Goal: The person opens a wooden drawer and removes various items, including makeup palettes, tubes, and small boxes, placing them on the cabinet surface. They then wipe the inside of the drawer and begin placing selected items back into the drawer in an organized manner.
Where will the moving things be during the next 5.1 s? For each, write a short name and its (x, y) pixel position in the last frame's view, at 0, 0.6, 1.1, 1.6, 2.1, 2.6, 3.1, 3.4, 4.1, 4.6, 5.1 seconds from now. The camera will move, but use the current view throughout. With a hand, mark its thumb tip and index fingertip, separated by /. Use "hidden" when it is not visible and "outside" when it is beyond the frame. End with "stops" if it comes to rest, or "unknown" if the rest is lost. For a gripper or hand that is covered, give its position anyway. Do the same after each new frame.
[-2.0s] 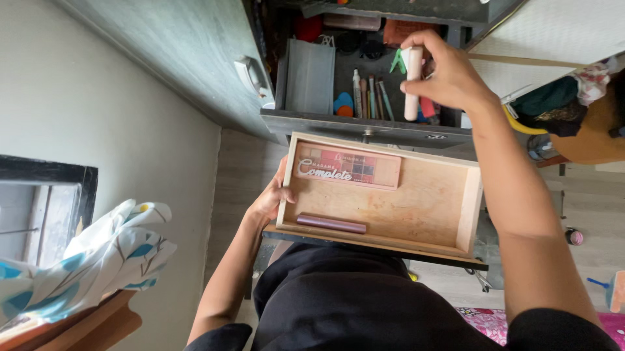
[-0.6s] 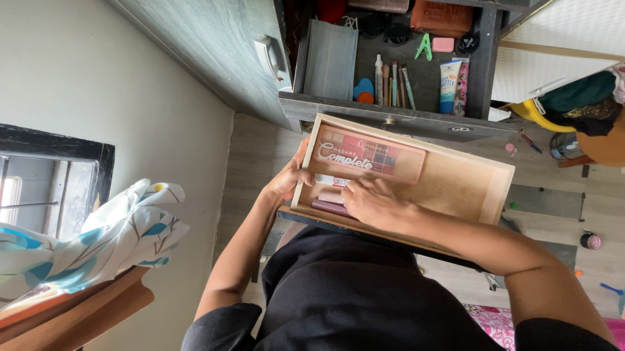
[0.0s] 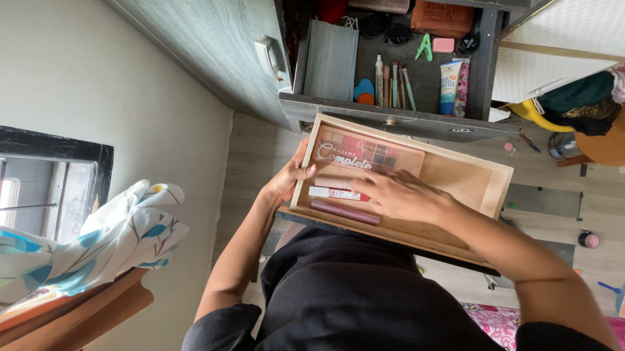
bunch of makeup brushes: (396, 86) (396, 86) (396, 86) (396, 86) (404, 103) (414, 105) (410, 80) (404, 87) (411, 57) (334, 176) (340, 173)
left hand: (316, 169)/(319, 133) (322, 170)/(323, 134) (321, 180)/(327, 135) (315, 185)/(332, 135) (312, 184)/(326, 134) (313, 187)/(325, 136) (310, 188)/(323, 135) (312, 190)/(324, 137) (310, 187)/(322, 136) (315, 182)/(326, 130) (314, 182)/(327, 131)
right hand: (370, 200)/(358, 190) (364, 197)/(360, 187) (353, 193)/(344, 184) (405, 80)/(408, 76) (389, 95)/(421, 63) (396, 85)/(412, 61) (414, 89)/(417, 80) (409, 77)/(416, 80) (408, 77)/(410, 72) (342, 182)/(339, 159) (353, 191)/(354, 184)

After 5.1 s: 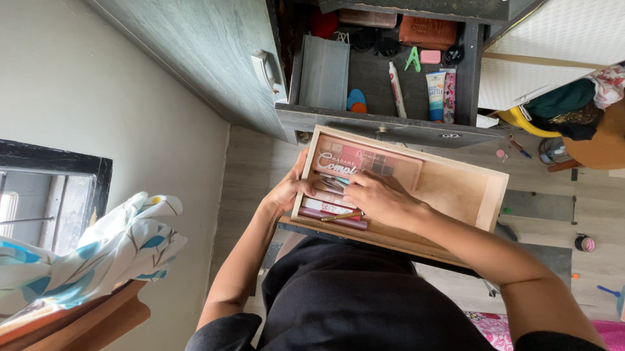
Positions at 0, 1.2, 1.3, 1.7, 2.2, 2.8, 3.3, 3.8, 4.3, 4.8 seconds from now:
bunch of makeup brushes: (334, 185) (341, 184) (343, 185) (342, 184) (347, 188) stops
white cosmetic pen: (396, 90) (396, 90) (396, 90) (396, 90) (396, 90) (408, 84) (427, 88) stops
right hand: (348, 202)/(349, 194) (372, 198)/(372, 195) (376, 200)/(377, 194) (372, 199)/(368, 193) (406, 149)/(404, 144) (401, 114)/(395, 110) (368, 125)/(343, 114) (446, 100)/(454, 101) (404, 108)/(402, 95) (374, 119)/(369, 109)

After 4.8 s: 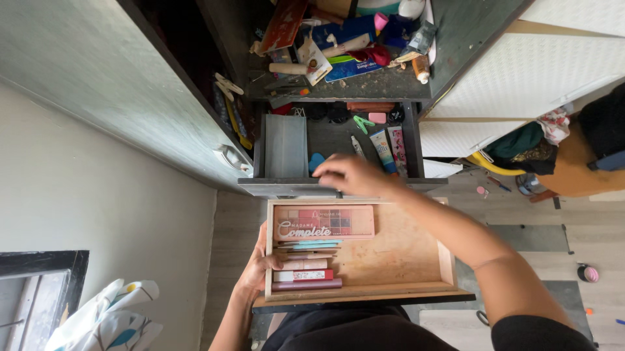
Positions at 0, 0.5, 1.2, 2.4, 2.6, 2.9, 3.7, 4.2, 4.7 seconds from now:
light wooden drawer: (359, 249) (364, 252) (362, 247) (355, 187) (351, 149) (355, 147) (342, 184) (336, 203) (337, 184)
small round black jar: (396, 115) (380, 165) (340, 288) (320, 159) stops
left hand: (275, 268)/(280, 214) (279, 272)/(280, 220) (275, 266)/(276, 212) (261, 197)/(261, 162) (256, 155)/(258, 125) (261, 152)/(267, 134) (240, 192)/(235, 153) (233, 219)/(229, 172) (242, 184)/(229, 148)
right hand: (324, 182)/(318, 175) (394, 111)/(395, 106) (362, 292)/(337, 276) (446, 145)/(459, 143) (435, 112)/(445, 114) (436, 108)/(443, 110) (426, 138)/(429, 125) (424, 150)/(431, 143) (430, 127)/(423, 130)

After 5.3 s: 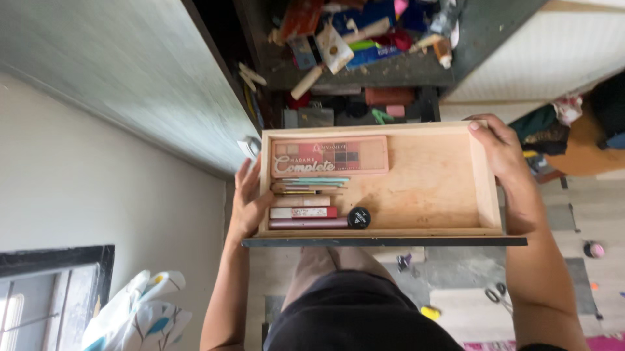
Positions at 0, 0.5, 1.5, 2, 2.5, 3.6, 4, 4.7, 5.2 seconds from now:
light wooden drawer: (379, 182) (375, 251) (380, 187) (378, 191) (375, 184) stops
small round black jar: (358, 217) (358, 217) (358, 217) (358, 217) (358, 217) (358, 217) (358, 217) (374, 178) (398, 140)
cream cosmetic tube: (307, 82) (307, 82) (307, 82) (307, 82) (320, 109) (364, 189) (352, 185) (368, 200) (368, 200)
dark gray drawer: (353, 107) (353, 107) (380, 111) (382, 121) (376, 114) stops
left hand: (269, 198)/(264, 155) (284, 269)/(279, 222) (297, 192)/(292, 155) (299, 197)/(291, 162) (297, 191)/(282, 154) (300, 196)/(282, 152) (299, 196)/(282, 151) stops
right hand: (472, 129)/(467, 128) (462, 202)/(469, 197) (466, 136)/(465, 133) (466, 132)/(466, 133) (332, 133)/(321, 112) (375, 197)/(369, 192) (376, 201)/(362, 201) (378, 192)/(366, 186) (403, 154)/(398, 143)

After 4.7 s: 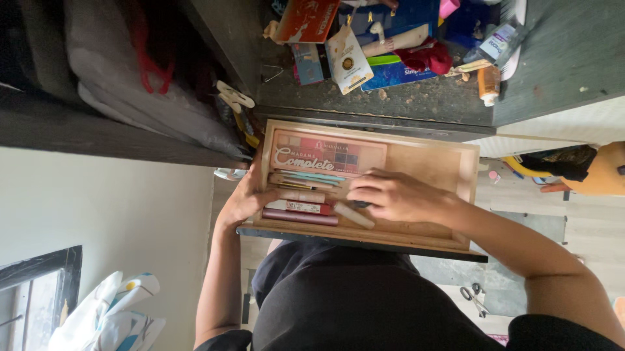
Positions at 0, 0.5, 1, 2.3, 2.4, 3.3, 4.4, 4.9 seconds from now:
light wooden drawer: (365, 189) (366, 187) (362, 189) (376, 210) stops
small round black jar: (359, 201) (398, 152) (398, 159) stops
cream cosmetic tube: (353, 214) (353, 214) (358, 212) (382, 244) stops
white card with gold emblem: (348, 60) (348, 60) (348, 60) (352, 62) (367, 54) (387, 90) (417, 73) (411, 117)
blue bank card: (310, 63) (310, 63) (310, 63) (310, 63) (310, 63) (310, 57) (445, 81) (459, 117)
left hand: (276, 196)/(268, 141) (275, 197)/(268, 140) (273, 198)/(263, 143) (280, 190)/(275, 150) (279, 179)/(273, 148) (298, 94)/(317, 56) (383, 34)/(400, 3) (374, 48)/(384, 33)
right hand: (366, 205)/(353, 198) (402, 164)/(398, 151) (367, 221)/(360, 210) (372, 78)/(366, 68) (390, 68)/(391, 59) (400, 68)/(399, 68) (427, 95)/(408, 61) (428, 122)/(425, 105)

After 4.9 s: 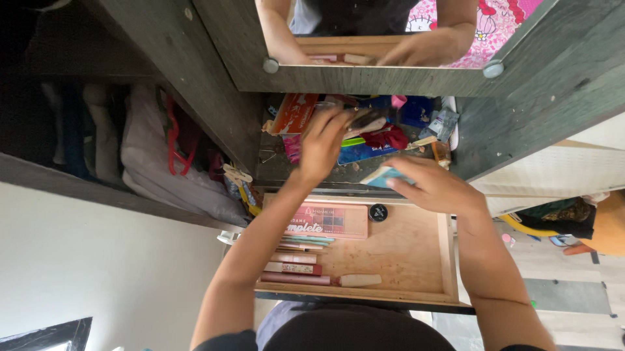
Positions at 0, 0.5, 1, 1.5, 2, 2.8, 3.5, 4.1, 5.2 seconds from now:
white card with gold emblem: (377, 175) (362, 162) (372, 174) hidden hidden hidden hidden hidden hidden
blue bank card: (389, 178) (356, 186) (354, 196) (335, 205) hidden hidden hidden hidden hidden
tan zippered card wallet: (359, 121) (326, 192) (324, 199) (315, 204) (311, 206) (289, 199) (319, 208) (355, 176) (350, 179)
orange booklet: (294, 113) (294, 113) (294, 113) (294, 113) (294, 113) (315, 124) (353, 125) stops
left hand: (342, 124)/(347, 114) (318, 195)/(306, 174) (306, 184)/(307, 179) (301, 193)/(301, 192) (296, 198)/(297, 191) (264, 189)/(282, 183) (292, 197)/(313, 191) (302, 178)/(309, 154) (335, 189)/(337, 157)
right hand: (394, 179)/(389, 164) (359, 180)/(360, 165) (362, 193)/(366, 178) (342, 204)/(349, 195) (335, 206)/(331, 201) (351, 113)/(349, 108) (333, 217)/(334, 190) (371, 174)/(368, 161) (317, 112)/(316, 103)

